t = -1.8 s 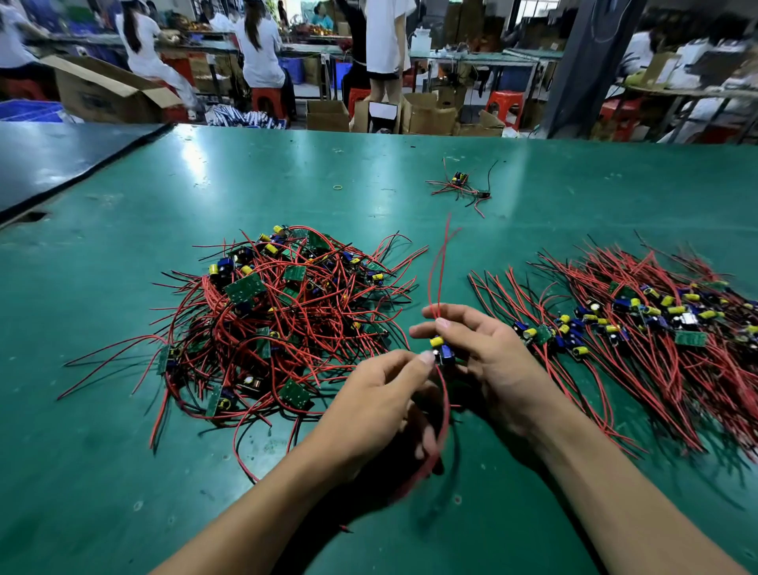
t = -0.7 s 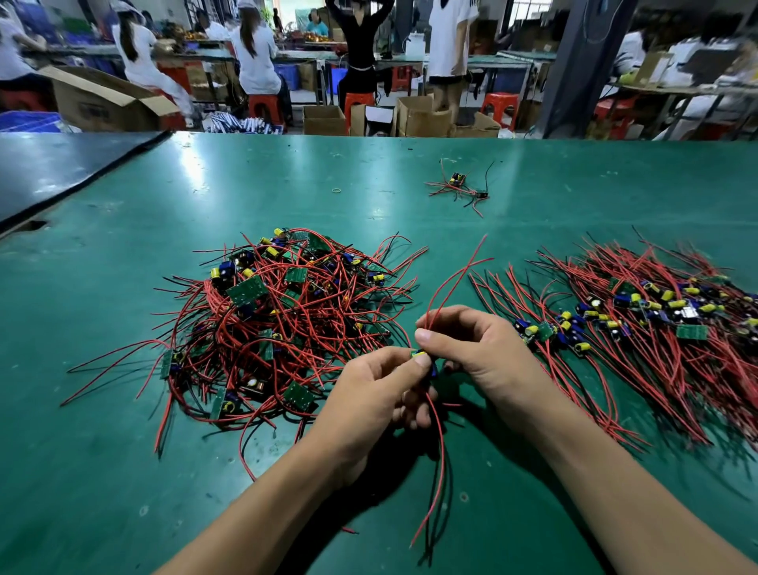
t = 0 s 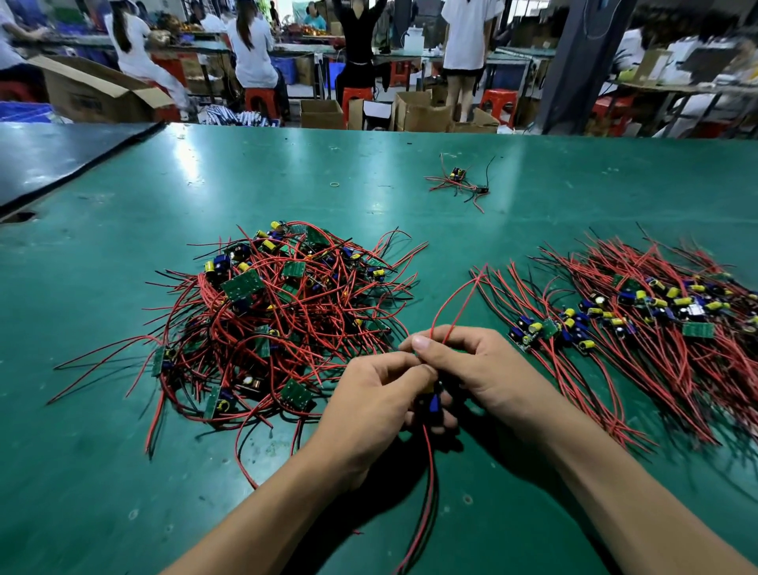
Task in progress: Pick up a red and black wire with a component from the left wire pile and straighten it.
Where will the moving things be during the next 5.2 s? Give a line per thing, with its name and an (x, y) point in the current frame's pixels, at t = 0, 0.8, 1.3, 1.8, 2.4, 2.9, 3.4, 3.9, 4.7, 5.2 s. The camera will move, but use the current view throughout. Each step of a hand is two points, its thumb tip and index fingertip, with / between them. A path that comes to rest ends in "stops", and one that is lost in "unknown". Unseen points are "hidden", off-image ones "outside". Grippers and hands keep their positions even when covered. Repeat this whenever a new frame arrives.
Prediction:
small circuit board with red and black wires: (432, 402) (428, 406) (426, 407) (431, 410) (436, 417) (433, 415) (429, 419) (428, 418) (428, 336) (437, 312)
left hand: (432, 371)/(450, 385) (447, 379)/(457, 401) (443, 373)/(459, 395) (449, 362)/(464, 384) (455, 382)/(463, 409) (452, 379)/(466, 399) (455, 380)/(465, 404) (455, 382)/(466, 410) (422, 336)/(427, 317) (432, 348)/(427, 319)
right hand: (412, 340)/(406, 358) (460, 298)/(453, 329) (436, 321)/(414, 347) (414, 342)/(411, 380) (469, 292)/(431, 324) (480, 285)/(428, 319) (468, 299)/(444, 336) (488, 292)/(446, 314) (407, 379)/(418, 379) (461, 300)/(464, 338)

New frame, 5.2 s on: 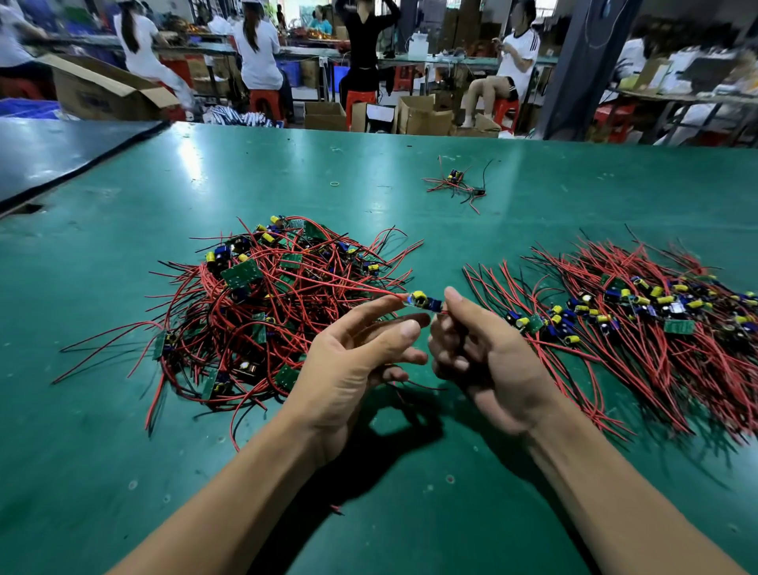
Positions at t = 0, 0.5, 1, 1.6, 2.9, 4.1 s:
small circuit board with red and black wires: (424, 301) (438, 338) (438, 368) (419, 388) (406, 398) (398, 400)
left hand: (417, 334)/(415, 308) (430, 346)/(418, 360) (437, 351)/(442, 356) (430, 360)/(445, 367) (425, 361)/(436, 374) (426, 361)/(438, 378)
right hand: (446, 291)/(449, 326) (428, 307)/(430, 334) (421, 319)/(403, 331) (405, 328)/(391, 340) (418, 324)/(400, 350) (452, 294)/(423, 328)

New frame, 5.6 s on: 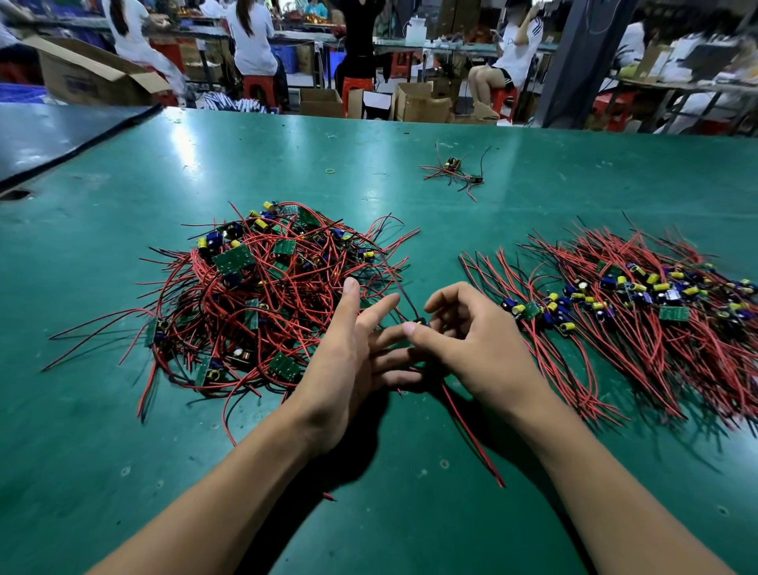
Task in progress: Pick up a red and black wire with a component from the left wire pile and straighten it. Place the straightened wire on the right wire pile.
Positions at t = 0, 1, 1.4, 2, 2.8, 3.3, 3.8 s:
small circuit board with red and black wires: (423, 338) (495, 317) stops
small circuit board with red and black wires: hidden hidden hidden (403, 342) (496, 267) (394, 350) (393, 380)
left hand: (356, 282)/(404, 291) (401, 365)/(423, 362) (387, 363)/(406, 358) (381, 351)/(395, 348) (359, 306)/(376, 315) (392, 315)/(404, 326) (416, 338)/(417, 345)
right hand: (403, 329)/(425, 314) (406, 319)/(405, 318) (377, 316)/(384, 289) (387, 341)/(403, 319) (509, 247)/(485, 267) (398, 317)/(405, 358) (408, 313)/(409, 323)

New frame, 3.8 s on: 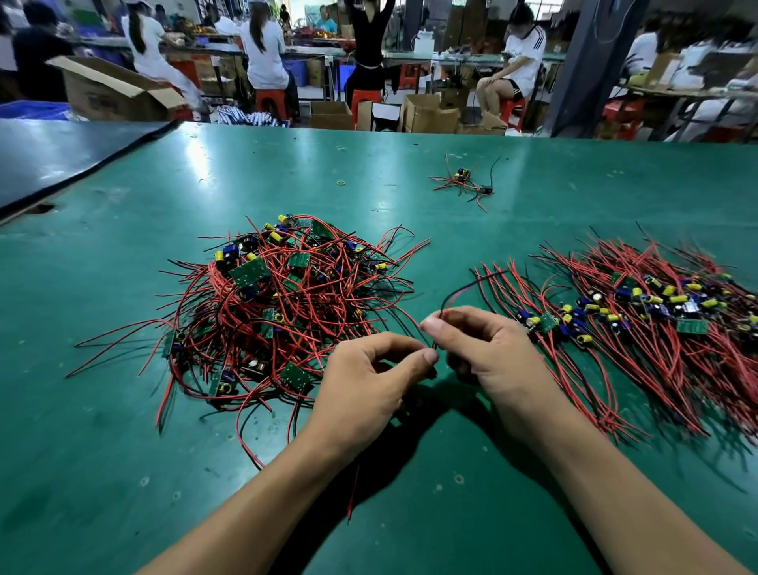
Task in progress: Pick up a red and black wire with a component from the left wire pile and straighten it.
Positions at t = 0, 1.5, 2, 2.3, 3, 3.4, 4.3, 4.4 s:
left hand: (430, 352)/(432, 359) (429, 359)/(437, 380) (426, 353)/(434, 373) (421, 346)/(428, 364) (437, 354)/(432, 375) (431, 353)/(436, 366) (434, 355)/(434, 375) (432, 355)/(437, 369)
right hand: (422, 326)/(423, 337) (418, 325)/(409, 342) (457, 295)/(448, 332) (423, 334)/(416, 344) (446, 311)/(466, 319) (448, 302)/(449, 325) (487, 286)/(485, 316) (483, 291)/(490, 319)

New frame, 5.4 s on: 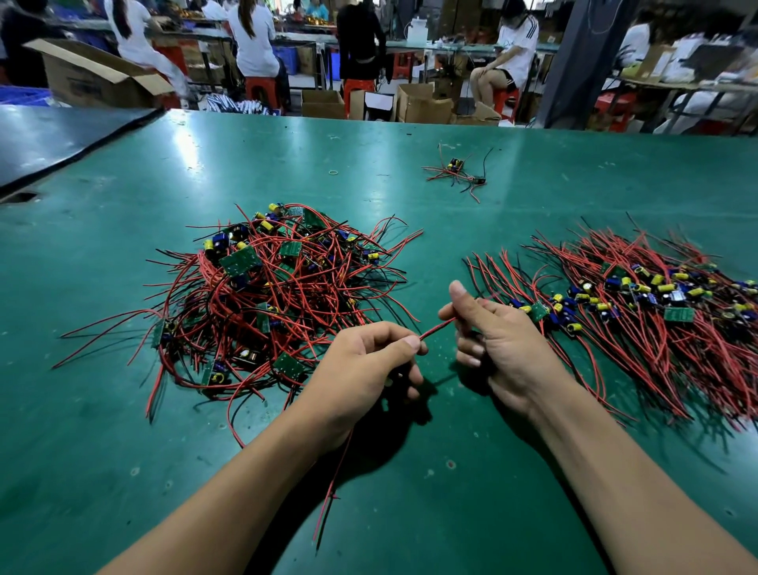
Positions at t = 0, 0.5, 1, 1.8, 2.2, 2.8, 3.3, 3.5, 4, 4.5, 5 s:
small circuit board with red and black wires: (399, 379) (402, 379) (413, 385) (409, 384) (411, 388) (387, 345) (389, 337) (413, 313) (425, 350) (425, 375) (420, 365)
left hand: (416, 338)/(425, 353) (420, 340)/(424, 354) (433, 346)/(434, 360) (427, 348)/(428, 360) (430, 351)/(432, 365) (393, 314)/(400, 312) (392, 300)/(384, 309) (404, 309)/(404, 298) (429, 325)/(436, 345) (435, 361)/(438, 351) (422, 343)/(430, 349)
right hand: (450, 288)/(440, 314) (425, 309)/(421, 328) (467, 278)/(460, 308) (467, 290)/(479, 317) (480, 280)/(493, 309) (423, 328)/(417, 332) (384, 359)/(412, 353) (423, 315)/(428, 337) (429, 345)/(450, 353) (433, 306)/(415, 324) (416, 322)/(410, 332)

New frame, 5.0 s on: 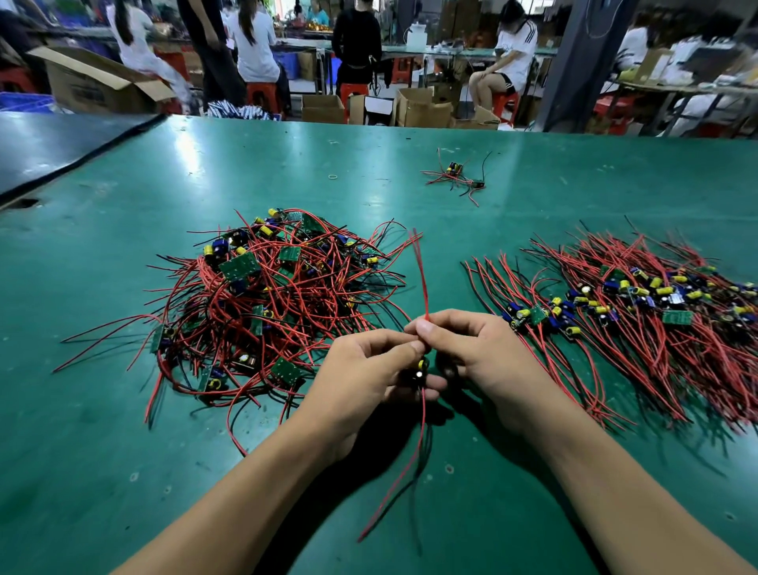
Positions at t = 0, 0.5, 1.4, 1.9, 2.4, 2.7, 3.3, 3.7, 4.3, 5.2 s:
small circuit board with red and black wires: (418, 370) (417, 371) (414, 394) (410, 392) (406, 389) (406, 385) (408, 392) (406, 388) (410, 391) (406, 347)
left hand: (421, 347)/(429, 353) (420, 343)/(428, 356) (425, 350)/(437, 360) (426, 350)/(433, 364) (425, 349)/(427, 369) (422, 345)/(427, 360) (427, 350)/(431, 362) (421, 343)/(425, 360) (429, 351)/(434, 367) (353, 286)/(407, 308)
right hand: (415, 327)/(409, 336) (407, 328)/(391, 333) (408, 310)/(390, 345) (439, 290)/(404, 326) (405, 316)/(390, 353) (423, 307)/(405, 347) (473, 286)/(464, 306) (418, 311)/(397, 344) (458, 284)/(434, 301) (461, 279)/(445, 302)

